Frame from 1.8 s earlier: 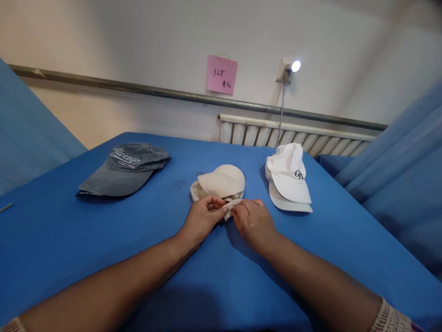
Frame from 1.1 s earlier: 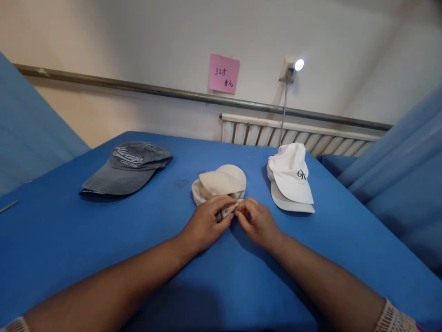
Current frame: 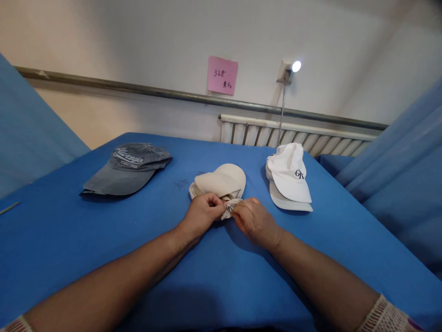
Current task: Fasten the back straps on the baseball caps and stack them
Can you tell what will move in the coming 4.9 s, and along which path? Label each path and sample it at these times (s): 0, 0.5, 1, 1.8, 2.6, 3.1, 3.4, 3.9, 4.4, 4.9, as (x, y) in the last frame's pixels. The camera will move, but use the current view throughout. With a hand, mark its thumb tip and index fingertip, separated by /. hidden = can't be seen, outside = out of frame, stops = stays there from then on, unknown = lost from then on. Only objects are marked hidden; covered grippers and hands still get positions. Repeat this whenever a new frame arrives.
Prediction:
left hand: (229, 206)/(223, 210) (231, 208)/(226, 211) (233, 206)/(226, 210) (236, 211)/(233, 202) stops

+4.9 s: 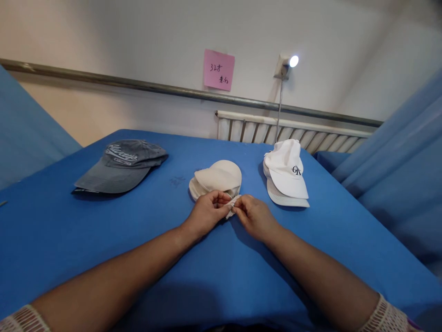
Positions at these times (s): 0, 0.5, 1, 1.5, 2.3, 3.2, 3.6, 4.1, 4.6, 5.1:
left hand: (234, 207)/(231, 201) (230, 211)/(228, 214) (230, 203)/(224, 206) (231, 202)/(227, 207) (229, 203)/(226, 207) (231, 204)/(225, 207) (233, 204)/(225, 207) (232, 205)/(227, 209) (232, 205)/(225, 208) (233, 206)/(224, 207)

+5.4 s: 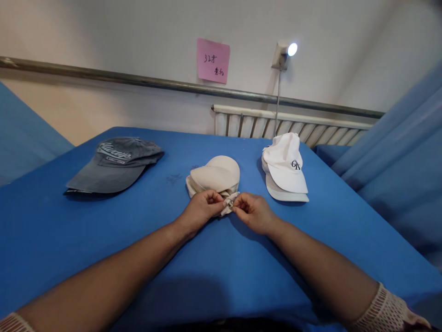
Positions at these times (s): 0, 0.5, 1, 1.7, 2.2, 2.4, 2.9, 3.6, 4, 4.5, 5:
left hand: (230, 202)/(223, 205) (221, 213)/(233, 212) (221, 210)/(227, 200) (212, 208)/(218, 206) (214, 211)/(219, 208) (218, 215)/(231, 207) (220, 217)/(227, 212) (219, 219)/(227, 214) (223, 213)/(224, 210) (226, 202)/(223, 200) (227, 203)/(223, 204)
right hand: (235, 209)/(236, 210) (232, 205)/(234, 204) (238, 203)/(236, 205) (236, 209)/(231, 208) (239, 205)/(232, 207) (237, 205)/(234, 211) (237, 207)/(233, 211) (237, 209)/(234, 214) (238, 207)/(230, 203) (234, 205)/(230, 193) (232, 204)/(228, 203)

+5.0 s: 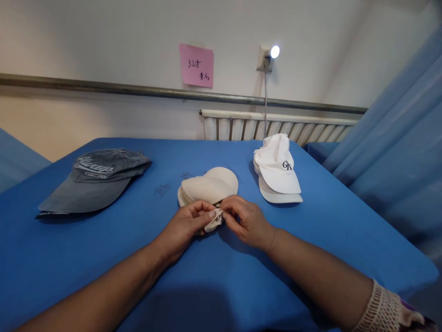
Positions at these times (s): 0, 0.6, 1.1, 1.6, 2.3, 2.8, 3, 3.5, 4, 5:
left hand: (219, 214)/(215, 215) (222, 216)/(217, 215) (215, 218)/(218, 215) (220, 222)/(217, 226) (220, 220)/(217, 225) (219, 223)/(220, 227) (217, 221)/(220, 222) (215, 219)/(216, 220) (212, 215)/(213, 219) (220, 214)/(209, 213)
right hand: (224, 215)/(221, 214) (219, 218)/(224, 218) (221, 216)/(225, 222) (223, 211)/(227, 221) (223, 215)/(225, 216) (226, 217)/(229, 222) (224, 210)/(231, 218) (224, 214)/(228, 220) (221, 211)/(224, 217) (219, 219)/(225, 215)

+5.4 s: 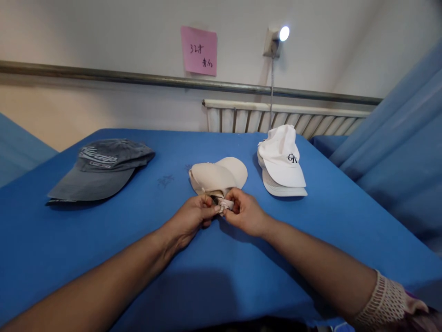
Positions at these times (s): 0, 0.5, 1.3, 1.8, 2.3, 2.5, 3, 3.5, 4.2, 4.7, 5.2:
left hand: (225, 208)/(213, 209) (223, 206)/(215, 205) (223, 210)/(214, 206) (223, 209)/(218, 204) (220, 210)/(223, 206) (223, 208)/(219, 203) (225, 210)/(219, 201) (219, 205)/(216, 195) (212, 213)/(215, 208) (210, 211)/(206, 221) (218, 215)/(219, 212)
right hand: (223, 214)/(226, 206) (223, 206)/(229, 203) (223, 212)/(228, 208) (223, 208)/(228, 209) (224, 204)/(229, 209) (225, 203)/(230, 207) (221, 211)/(227, 210) (226, 208)/(229, 206) (235, 215)/(232, 219) (229, 212)/(231, 216) (232, 208)/(232, 215)

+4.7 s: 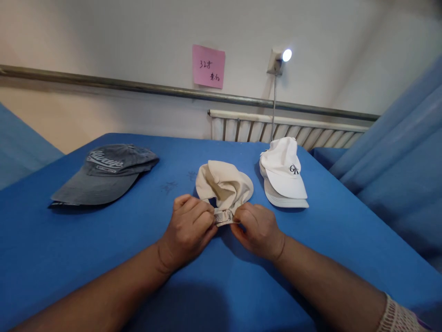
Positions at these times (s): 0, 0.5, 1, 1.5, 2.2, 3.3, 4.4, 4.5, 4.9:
left hand: (215, 220)/(210, 230) (222, 223)/(223, 221) (223, 216)/(223, 216) (222, 218)/(223, 214) (221, 221)/(223, 222) (225, 219)/(226, 223) (229, 219)/(226, 216) (227, 217)/(226, 214) (224, 218)/(221, 215)
right hand: (233, 221)/(235, 225) (235, 217)/(236, 224) (232, 218)/(235, 227) (233, 215)/(235, 224) (232, 216)/(235, 227) (229, 215)/(227, 217) (227, 216)/(230, 219) (227, 217)/(228, 219) (225, 220)/(227, 220)

